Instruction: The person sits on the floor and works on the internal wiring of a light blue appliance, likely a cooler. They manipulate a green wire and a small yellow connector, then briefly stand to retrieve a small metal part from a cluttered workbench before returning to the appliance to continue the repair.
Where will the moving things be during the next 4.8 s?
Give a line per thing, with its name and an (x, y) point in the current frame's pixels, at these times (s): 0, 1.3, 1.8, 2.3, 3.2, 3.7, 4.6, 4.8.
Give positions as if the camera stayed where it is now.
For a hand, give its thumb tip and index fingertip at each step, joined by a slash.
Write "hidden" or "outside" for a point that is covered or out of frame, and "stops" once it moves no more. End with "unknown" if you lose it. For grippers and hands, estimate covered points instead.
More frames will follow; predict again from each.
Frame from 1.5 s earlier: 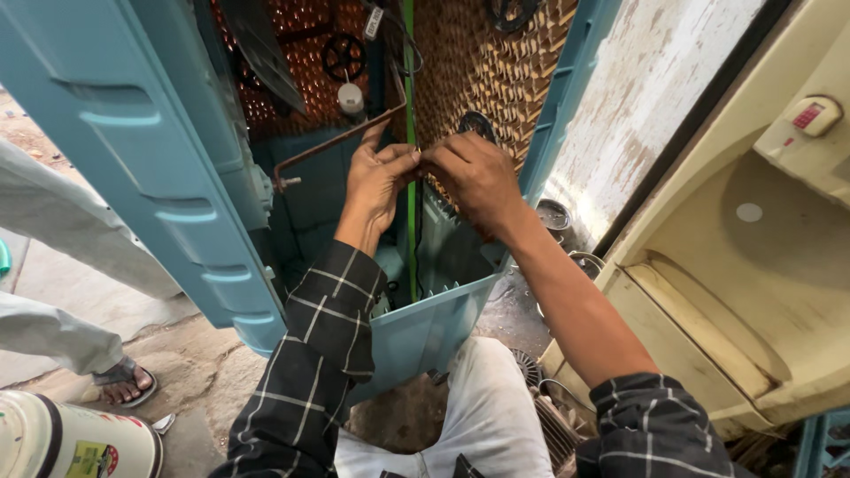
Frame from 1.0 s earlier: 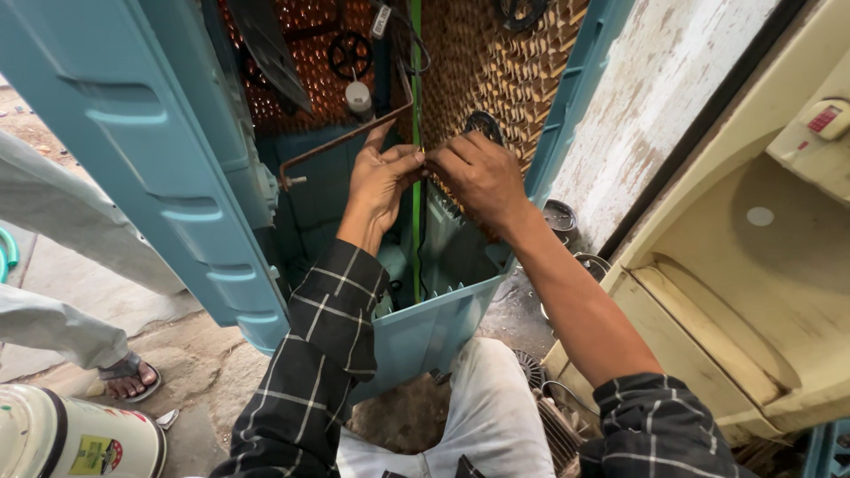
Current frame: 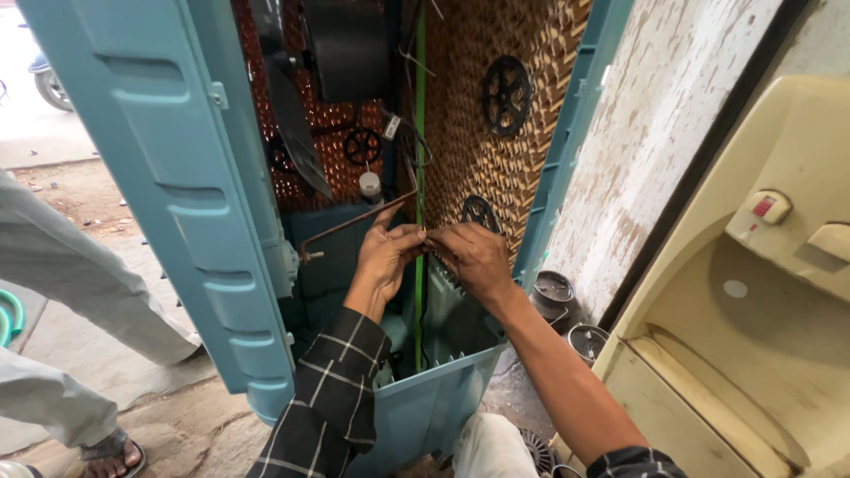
right hand: (431, 246)/(432, 234) (445, 236)/(436, 244) (435, 241)/(434, 230) (443, 233)/(440, 240) (442, 235)/(441, 235) (440, 242)/(446, 236) (441, 240)/(447, 239) (451, 233)/(444, 239)

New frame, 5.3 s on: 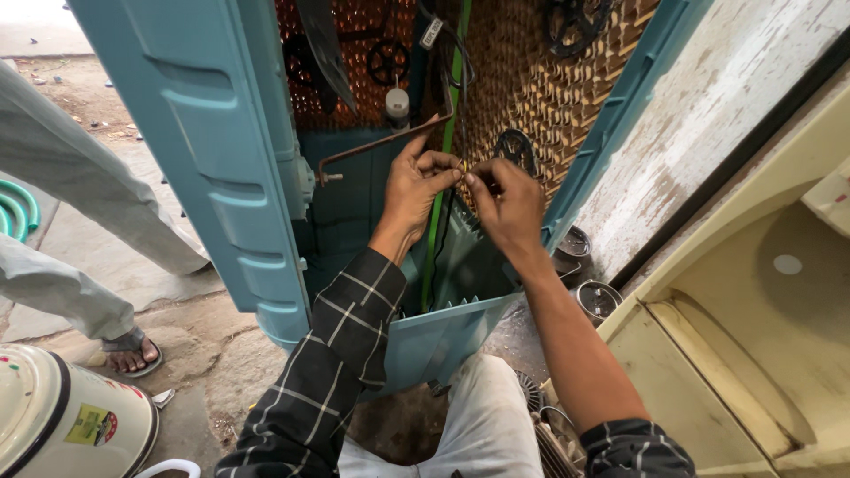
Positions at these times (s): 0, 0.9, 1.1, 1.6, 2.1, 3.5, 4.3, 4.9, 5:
right hand: (471, 179)/(477, 176) (471, 177)/(479, 165) (473, 168)/(479, 159) (470, 182)/(475, 170) (470, 174)/(470, 176) (479, 179)/(485, 166) stops

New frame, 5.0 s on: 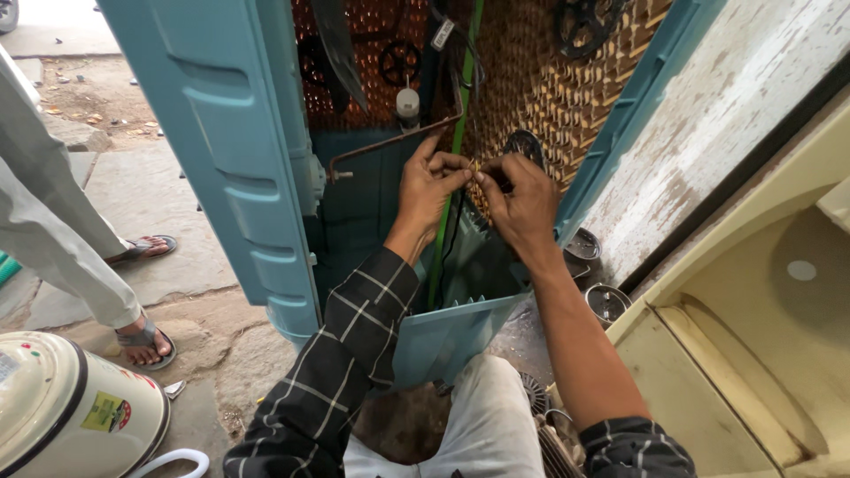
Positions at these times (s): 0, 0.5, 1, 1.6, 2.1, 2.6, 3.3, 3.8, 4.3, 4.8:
black electrical wires with yellow tip: (474, 171) (471, 167) (472, 170) (458, 171) (457, 174) (458, 169) (469, 162) stops
left hand: (471, 170)/(447, 123) (464, 165)/(448, 129) (466, 169)/(451, 136) (455, 167)/(434, 133) (453, 169)/(432, 134) (443, 165)/(433, 136) (466, 157)/(452, 122) stops
right hand: (479, 173)/(489, 170) (484, 169)/(483, 176) (482, 178)/(487, 162) (462, 178)/(466, 164) (467, 188)/(470, 168) (469, 188)/(472, 163) (481, 180)/(478, 167) (475, 183)/(484, 177) (477, 165)/(483, 163) (474, 168)/(477, 166)

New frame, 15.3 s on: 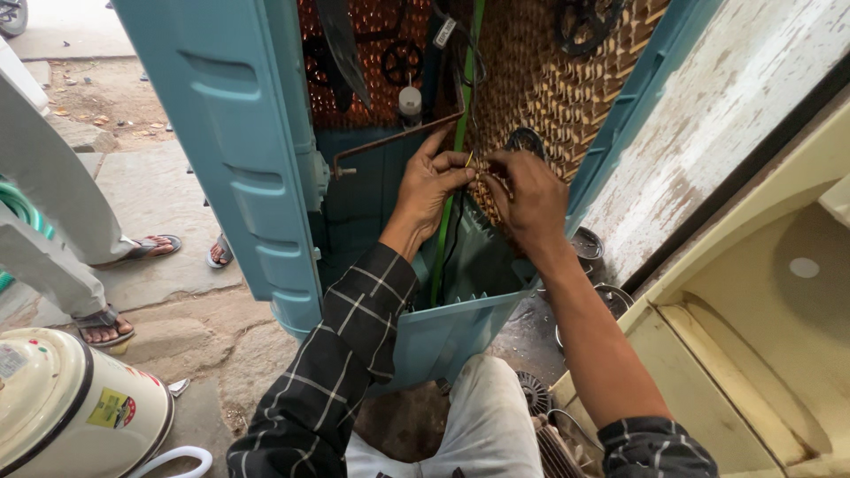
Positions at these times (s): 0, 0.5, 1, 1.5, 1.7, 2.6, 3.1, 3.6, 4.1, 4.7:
right hand: (486, 176)/(494, 159) (484, 170)/(488, 174) (490, 178)/(500, 160) (486, 170)/(489, 173) (492, 161)/(482, 173) (477, 158)/(470, 164) (479, 158)/(472, 161) (484, 153)/(472, 159) (485, 159)/(485, 152) (483, 164)/(482, 146)

